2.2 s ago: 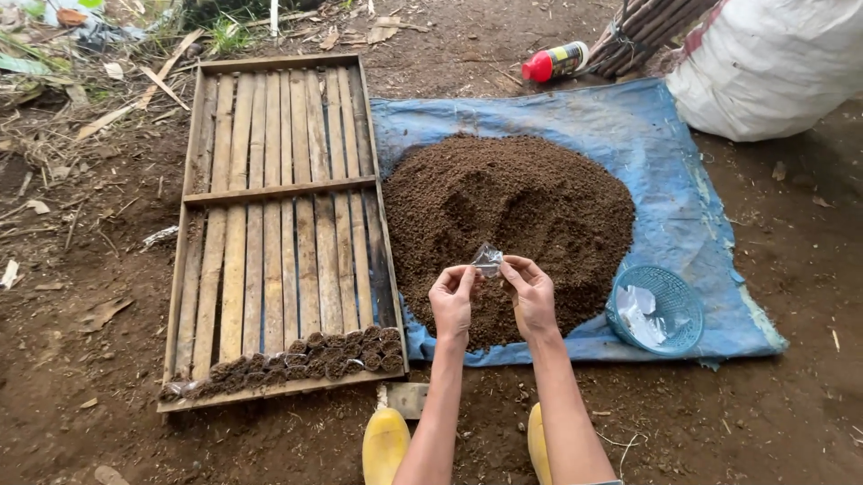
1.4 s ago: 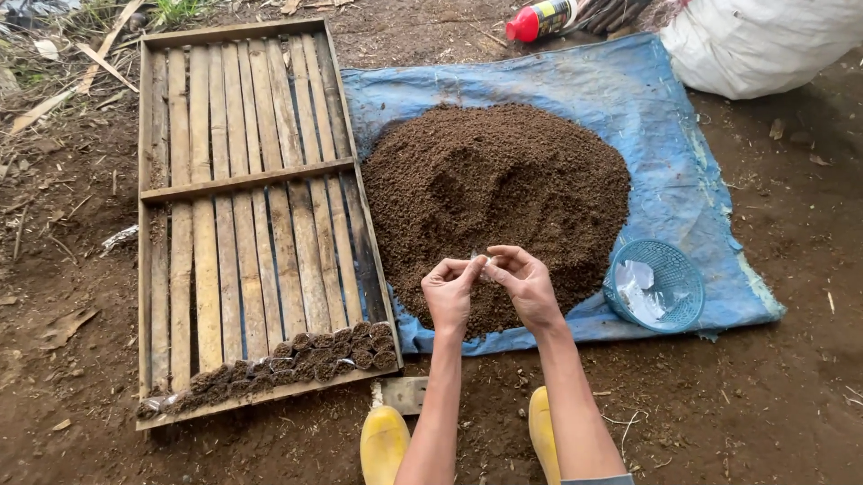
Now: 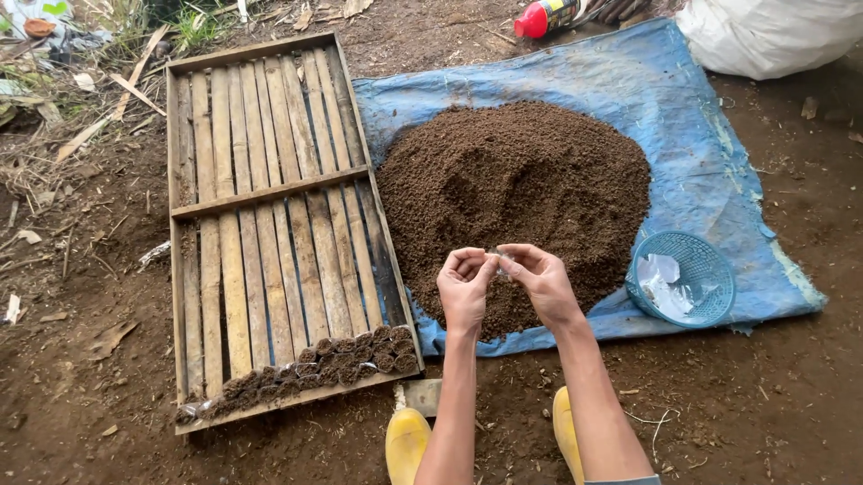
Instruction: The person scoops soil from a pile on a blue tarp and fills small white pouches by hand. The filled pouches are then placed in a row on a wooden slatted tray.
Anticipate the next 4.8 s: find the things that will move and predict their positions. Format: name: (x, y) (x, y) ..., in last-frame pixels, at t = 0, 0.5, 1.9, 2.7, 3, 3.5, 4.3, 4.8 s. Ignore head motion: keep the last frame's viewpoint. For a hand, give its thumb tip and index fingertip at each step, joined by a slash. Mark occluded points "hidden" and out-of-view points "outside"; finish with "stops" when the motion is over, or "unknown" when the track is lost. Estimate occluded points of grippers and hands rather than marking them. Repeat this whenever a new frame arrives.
left hand: (500, 255)/(485, 249) (490, 254)/(477, 247) (495, 268)/(495, 272) (497, 256)/(493, 258) (500, 258)/(498, 254) (478, 259)/(469, 253) (488, 256)/(487, 261) (502, 269)/(482, 256)
right hand: (497, 260)/(496, 247) (507, 248)/(504, 243) (511, 249)/(510, 250) (503, 248)/(497, 256) (509, 242)/(502, 241) (504, 256)/(501, 252) (497, 259)/(503, 246) (506, 259)/(509, 254)

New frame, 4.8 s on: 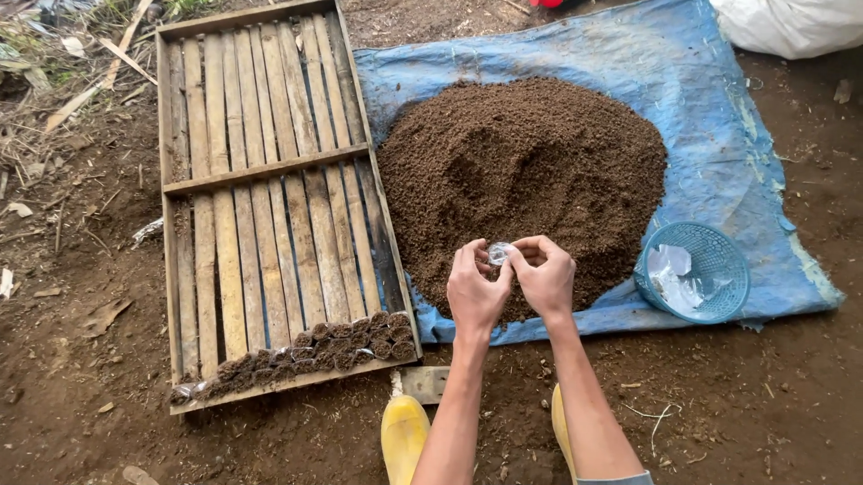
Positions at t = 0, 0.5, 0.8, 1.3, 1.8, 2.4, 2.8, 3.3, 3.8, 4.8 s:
small translucent white plastic pouch: (499, 253) (498, 256) (498, 264) (495, 278) (494, 271) (495, 272) (498, 265) (482, 251) (475, 253) (471, 252)
left hand: (506, 261)/(485, 246) (505, 256)/(489, 253) (490, 269)/(485, 264) (486, 281)/(484, 277) (495, 279)/(488, 278) (495, 271)/(493, 269) (492, 269)/(492, 268) (470, 250)/(475, 254) (467, 254)/(465, 250) (462, 251)/(461, 247)
right hand: (510, 250)/(514, 245) (510, 255)/(510, 251) (509, 258)/(512, 254) (501, 276)/(503, 272) (503, 267)/(502, 263) (501, 270)/(502, 267) (548, 238)/(557, 231) (499, 245)/(512, 226) (497, 247)/(503, 233) (523, 211)/(510, 222)

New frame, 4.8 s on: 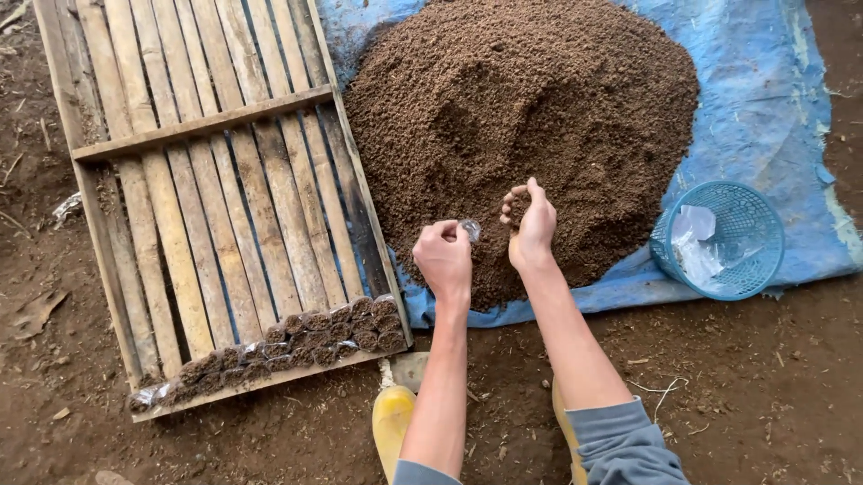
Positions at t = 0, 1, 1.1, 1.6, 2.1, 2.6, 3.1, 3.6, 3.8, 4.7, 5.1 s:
small translucent white plastic pouch: (468, 230) (483, 233) (483, 233) (483, 233) (487, 223) (478, 229) stops
left hand: (457, 230)/(456, 224) (472, 231)/(479, 230) (471, 231)/(477, 230) (473, 232)/(473, 230) (479, 232)/(478, 224) (475, 244)/(469, 227) (467, 235)/(462, 214) (481, 241)/(477, 219) (470, 242)/(463, 220) (476, 238)/(460, 225) (472, 238)/(472, 236)
right hand: (532, 179)/(515, 194) (515, 178)/(495, 208) (504, 184)/(484, 205) (489, 237)/(488, 226) (498, 227)/(503, 202) (480, 222)/(488, 214) (487, 229)/(486, 210) (481, 231)/(478, 214) (491, 230)/(486, 214) (492, 230)/(485, 222) (489, 229)/(486, 223)

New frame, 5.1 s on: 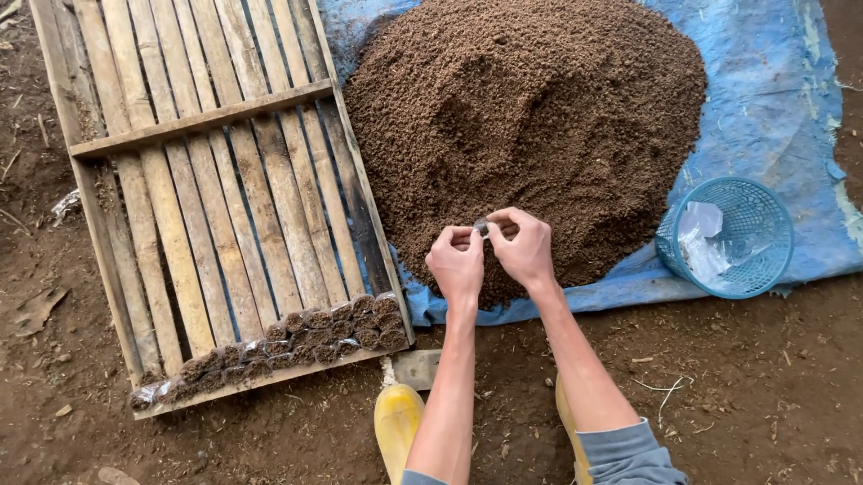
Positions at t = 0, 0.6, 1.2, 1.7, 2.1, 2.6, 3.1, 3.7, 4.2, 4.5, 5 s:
right hand: (493, 225)/(489, 219) (493, 235)/(505, 205) (503, 222)/(500, 211) (575, 191)/(553, 213) (533, 173)/(518, 201) (525, 175)/(502, 205) (481, 225)/(491, 220) (484, 233)/(481, 224) (490, 225)/(482, 221) (491, 211)/(484, 203) (482, 170)/(487, 138)

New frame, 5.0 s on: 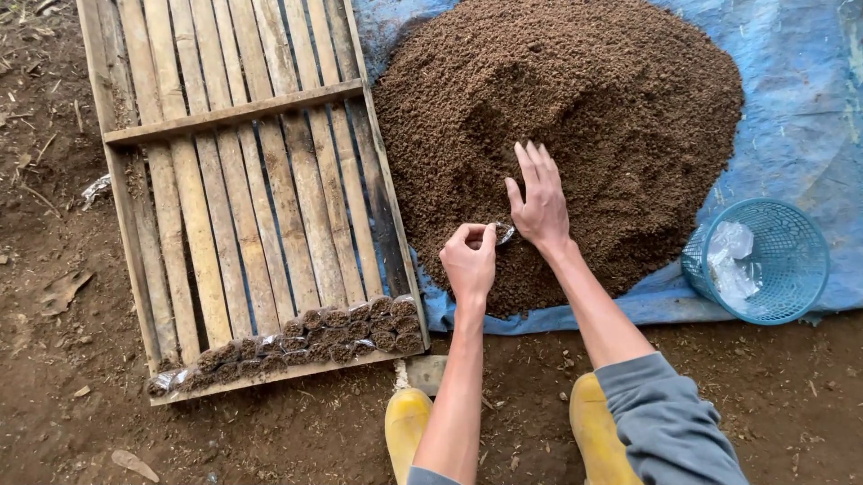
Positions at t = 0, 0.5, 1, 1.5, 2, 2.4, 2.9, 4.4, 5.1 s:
right hand: (510, 178)/(517, 146) (560, 164)/(550, 160) (541, 172)/(523, 184) (539, 177)/(525, 206) (497, 220)/(503, 208) (505, 229)/(502, 211) (514, 226)/(507, 214) (518, 215)/(517, 202) (517, 223)/(506, 207)

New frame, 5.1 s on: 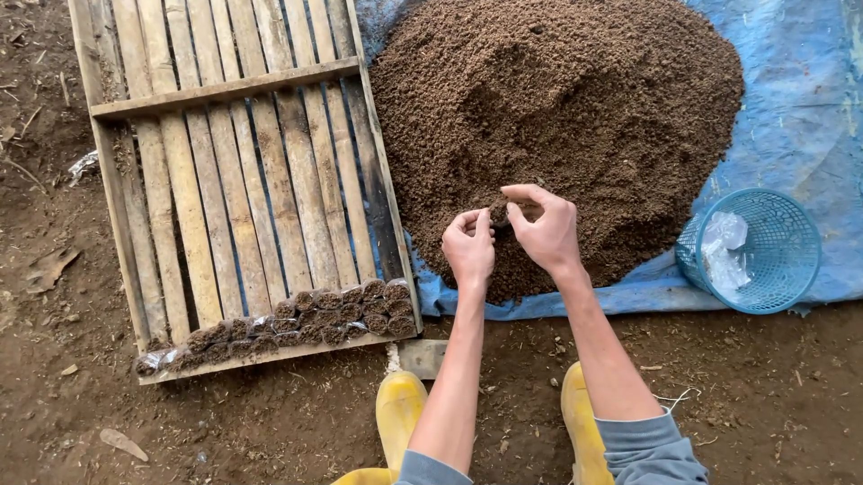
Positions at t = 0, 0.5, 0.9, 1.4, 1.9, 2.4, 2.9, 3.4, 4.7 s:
left hand: (487, 213)/(487, 215) (500, 209)/(483, 208) (502, 223)/(497, 219) (497, 214)/(496, 214) (496, 214)/(493, 215) (497, 221)/(497, 231) (493, 222)/(494, 230) (493, 221)/(497, 228) (500, 219)/(491, 220)
right hand: (512, 207)/(501, 191) (508, 221)/(508, 217) (518, 216)/(518, 203) (523, 221)/(522, 210) (519, 232)/(518, 212) (517, 230)/(500, 189) (529, 213)/(520, 203) (509, 199)/(500, 190) (516, 216)/(514, 198)

